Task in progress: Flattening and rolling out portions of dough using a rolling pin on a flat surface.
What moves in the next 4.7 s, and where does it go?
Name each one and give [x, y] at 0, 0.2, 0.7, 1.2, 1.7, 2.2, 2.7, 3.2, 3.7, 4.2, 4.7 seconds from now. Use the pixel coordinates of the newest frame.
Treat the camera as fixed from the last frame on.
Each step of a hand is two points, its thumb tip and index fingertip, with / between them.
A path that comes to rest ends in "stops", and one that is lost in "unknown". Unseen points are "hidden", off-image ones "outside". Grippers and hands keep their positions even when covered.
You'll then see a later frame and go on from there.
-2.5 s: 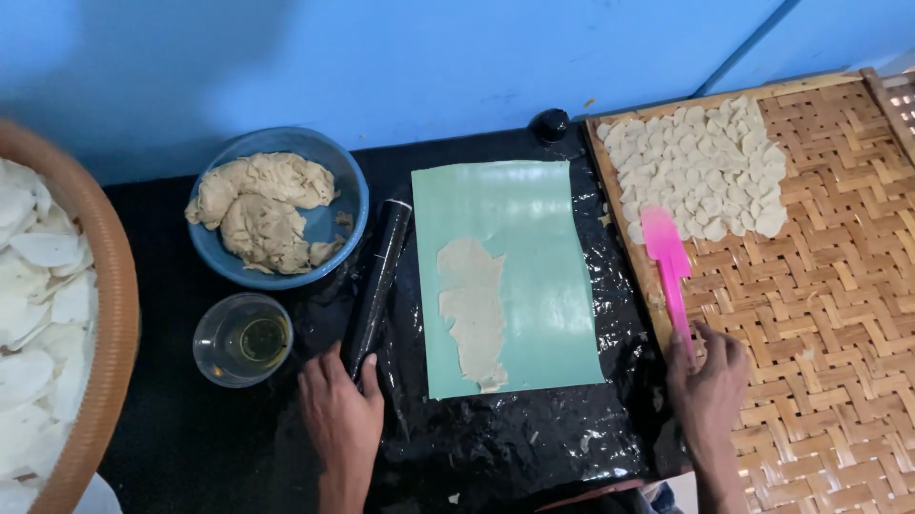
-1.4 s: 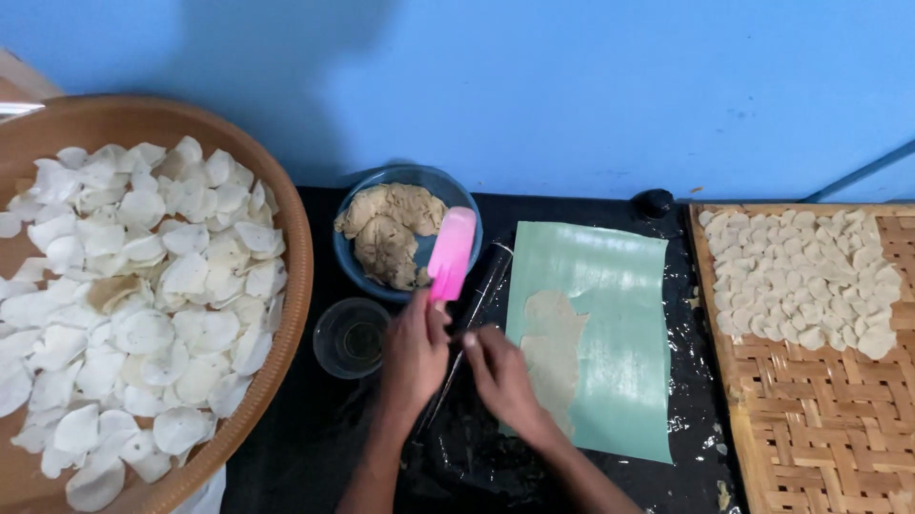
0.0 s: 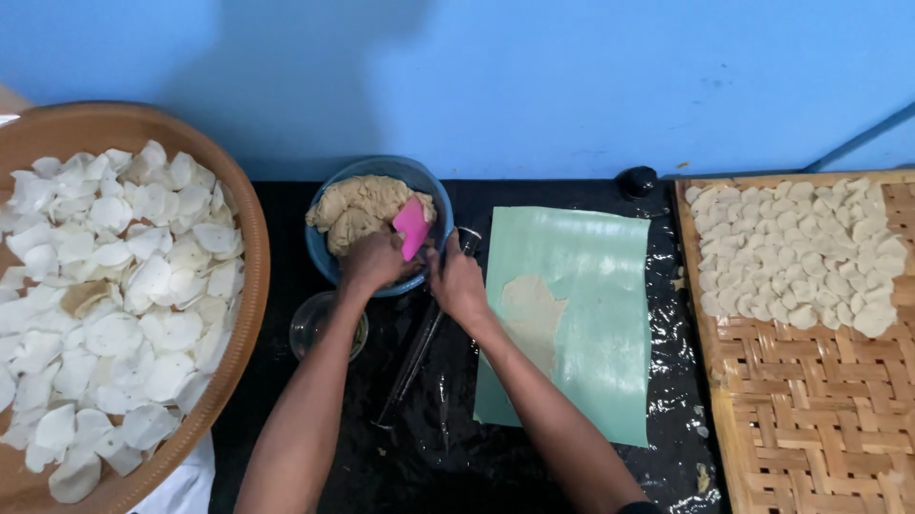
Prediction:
pink plastic spatula: [405, 240] [406, 236] [413, 260] [380, 248] [373, 258] stops
black rolling pin: [425, 331] [425, 331] [425, 331] [425, 331] [425, 331] [425, 331] [426, 296] [424, 295] [433, 299] [453, 315] [466, 342]
small dough piece: [426, 208] [429, 202] [450, 216] [530, 315] [504, 364] [493, 349] [501, 357] [493, 355] [506, 371] [502, 366] hidden
green plastic mat: [566, 320] [566, 320] [566, 320] [566, 320] [566, 320] [566, 320] [557, 291] stops
left hand: [417, 261]/[395, 240] [403, 233]/[387, 235] [405, 262]/[401, 273] [402, 275]/[386, 255] [431, 344]/[404, 303] [433, 346]/[407, 306] [434, 352]/[411, 328] [438, 349]/[411, 328] [438, 353]/[411, 330] [449, 371]/[429, 337] [473, 385]/[468, 347]
right hand: [432, 251]/[456, 227] [434, 247]/[447, 227] [450, 228]/[452, 203] [538, 330]/[519, 295] [500, 374]/[505, 357] [493, 368]/[501, 343] [561, 414]/[571, 374] [503, 366]/[494, 349] [510, 380]/[512, 360] [505, 379]/[503, 359] [538, 360]/[538, 330]

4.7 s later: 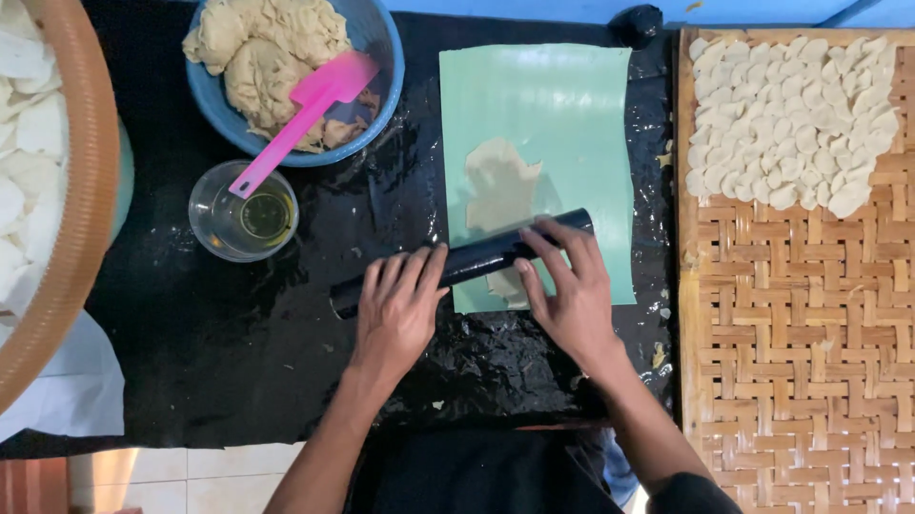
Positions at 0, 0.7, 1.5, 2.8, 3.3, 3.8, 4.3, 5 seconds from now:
black rolling pin: [462, 263] [469, 236] [477, 246] [480, 234] [487, 223] [489, 252] [480, 233] [473, 177]
left hand: [444, 288]/[441, 246] [460, 248]/[430, 206] [454, 278]/[447, 238] [456, 269]/[445, 228] [466, 209]/[437, 165] [474, 261]/[433, 206] [455, 258]/[446, 217] [455, 148]/[413, 104]
right hand: [522, 262]/[527, 228] [508, 210]/[512, 165] [534, 213]/[549, 176] [525, 223]/[545, 183] [525, 187]/[540, 140] [533, 230]/[565, 182] [520, 214]/[544, 170] [510, 106]/[541, 60]

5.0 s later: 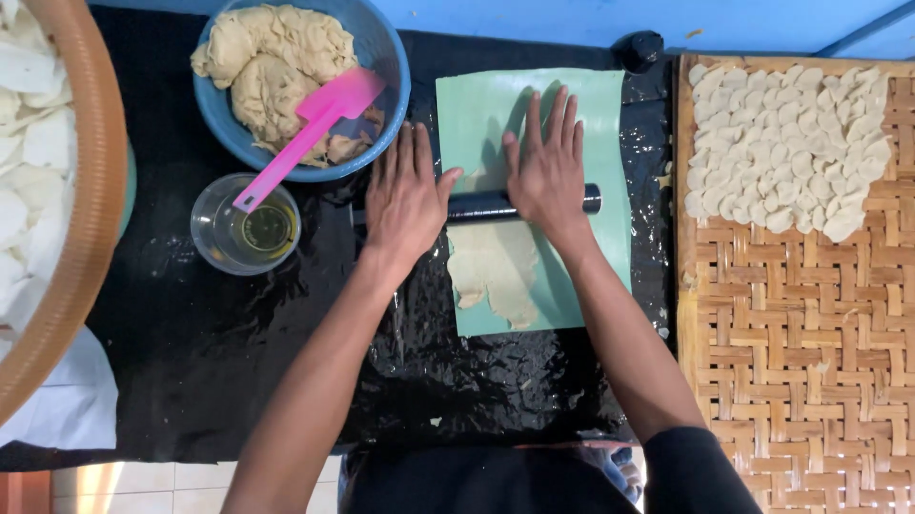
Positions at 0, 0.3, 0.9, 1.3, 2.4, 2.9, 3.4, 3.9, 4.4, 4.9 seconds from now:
black rolling pin: [476, 207] [477, 208] [485, 247] [483, 240] [489, 257] [492, 226] [482, 185] [493, 231] [504, 259] [507, 272]
left hand: [456, 174]/[416, 131] [448, 232]/[436, 187] [466, 254]/[434, 205] [463, 225]/[426, 180] [464, 285]/[448, 246] [473, 219]/[439, 169] [470, 178]/[445, 139] [464, 253]/[456, 215] [475, 262]/[444, 212] [442, 293]/[453, 258]
right hand: [510, 135]/[540, 93] [526, 126]/[549, 98] [512, 228]/[529, 181] [506, 206]/[525, 157] [511, 257]/[539, 209] [511, 205]/[532, 157] [519, 99]/[550, 66] [515, 167]/[554, 127] [536, 235]/[559, 190] [517, 348]/[550, 278]

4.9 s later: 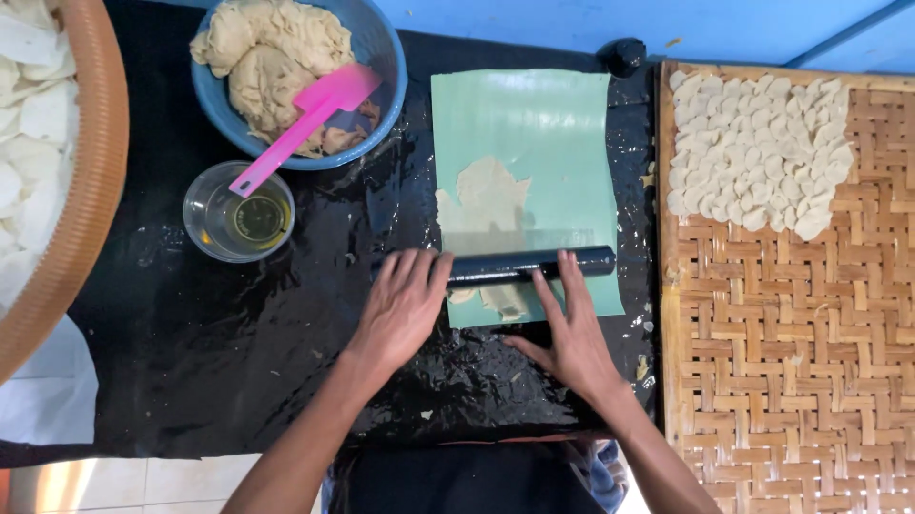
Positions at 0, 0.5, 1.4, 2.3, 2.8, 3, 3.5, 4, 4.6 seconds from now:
black rolling pin: [493, 267] [483, 219] [491, 238] [489, 231] [493, 249] [496, 264] [498, 243] [500, 218] [506, 269]
green plastic mat: [525, 194] [530, 156] stops
flattened dough sheet: [483, 236] [490, 195] stops
left hand: [429, 288]/[441, 253] [423, 254]/[418, 212] [460, 206]/[425, 163] [428, 250]/[435, 216] [456, 288]/[443, 238] [437, 315]/[449, 267] [435, 264]/[440, 230] [464, 210]/[431, 163] [438, 305]/[445, 269]
right hand: [503, 342]/[536, 270] [506, 279]/[563, 207] [515, 151]/[542, 116] [521, 199]/[554, 159] [526, 232]/[554, 189] [528, 268]/[558, 222] [525, 227]/[545, 192] [519, 182]/[538, 137] [530, 285]/[555, 240]

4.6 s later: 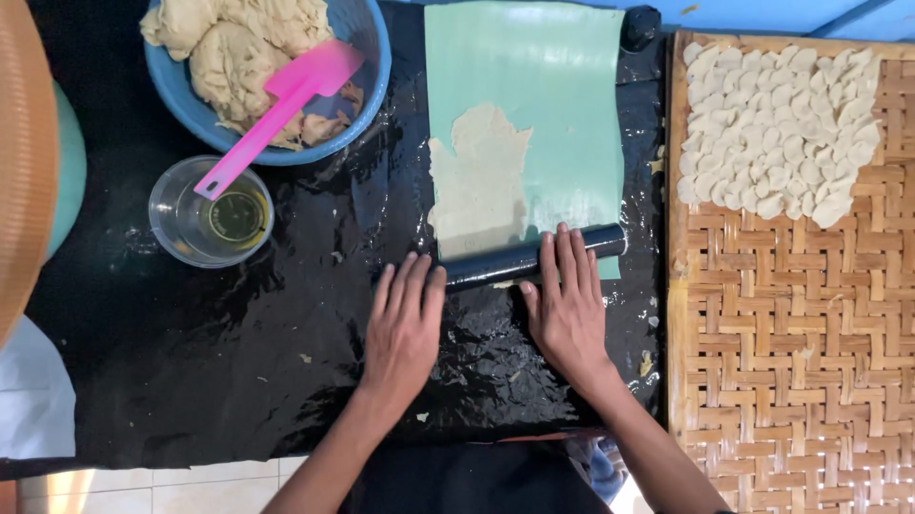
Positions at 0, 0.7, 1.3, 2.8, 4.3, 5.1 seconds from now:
black rolling pin: [500, 266] [491, 203] [494, 240] [495, 254] [505, 275] [507, 334]
left hand: [431, 302]/[437, 265] [451, 178]/[419, 132] [462, 265]/[432, 213] [461, 291]/[428, 238] [458, 293]/[429, 238] [447, 361]/[433, 317]
right hand: [526, 282]/[552, 234] [517, 144]/[542, 104] [525, 224]/[556, 179] [525, 254]/[555, 207] [545, 278]/[574, 236] [541, 354]/[560, 322]

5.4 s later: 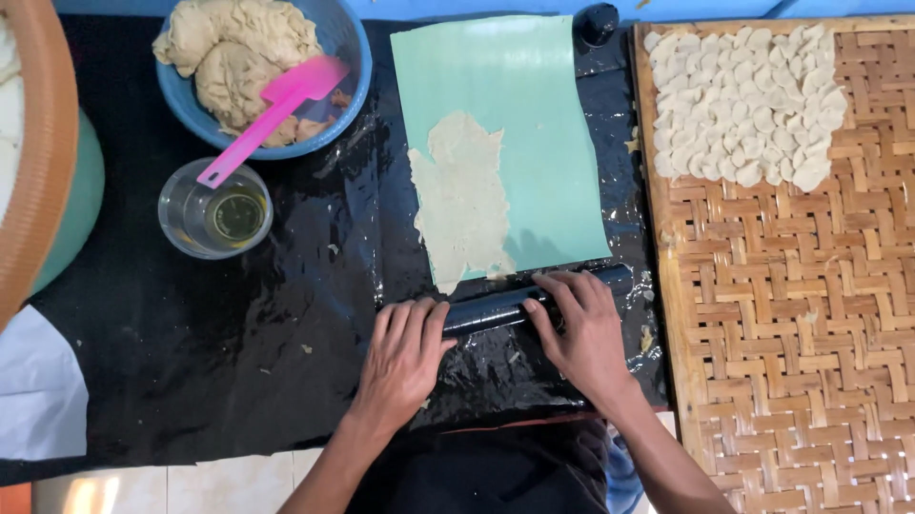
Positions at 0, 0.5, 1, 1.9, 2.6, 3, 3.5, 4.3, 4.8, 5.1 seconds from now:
pink plastic spatula: [272, 119] [272, 119] [272, 119] [264, 105] [428, 245] [416, 267] [416, 268] [366, 259] [372, 277] [377, 272]
black rolling pin: [508, 306] [496, 260] [489, 225] [514, 310] [519, 301] stops
left hand: [453, 340]/[443, 301] [434, 301]/[435, 261] [454, 208]/[412, 162] [286, 118]/[262, 105] [420, 257]/[405, 252] [427, 273]/[408, 273] [427, 268]/[405, 271] [384, 262]/[356, 265] [386, 279]/[362, 282] [383, 277]/[363, 287]
right hand: [531, 302]/[541, 278] [505, 257]/[508, 212] [488, 185]/[495, 137] [536, 287]/[547, 278] [525, 267]/[533, 253] [512, 256]/[522, 253] [515, 257]/[521, 250] [515, 260]/[520, 250] [514, 261]/[518, 251] [487, 276]/[492, 259]

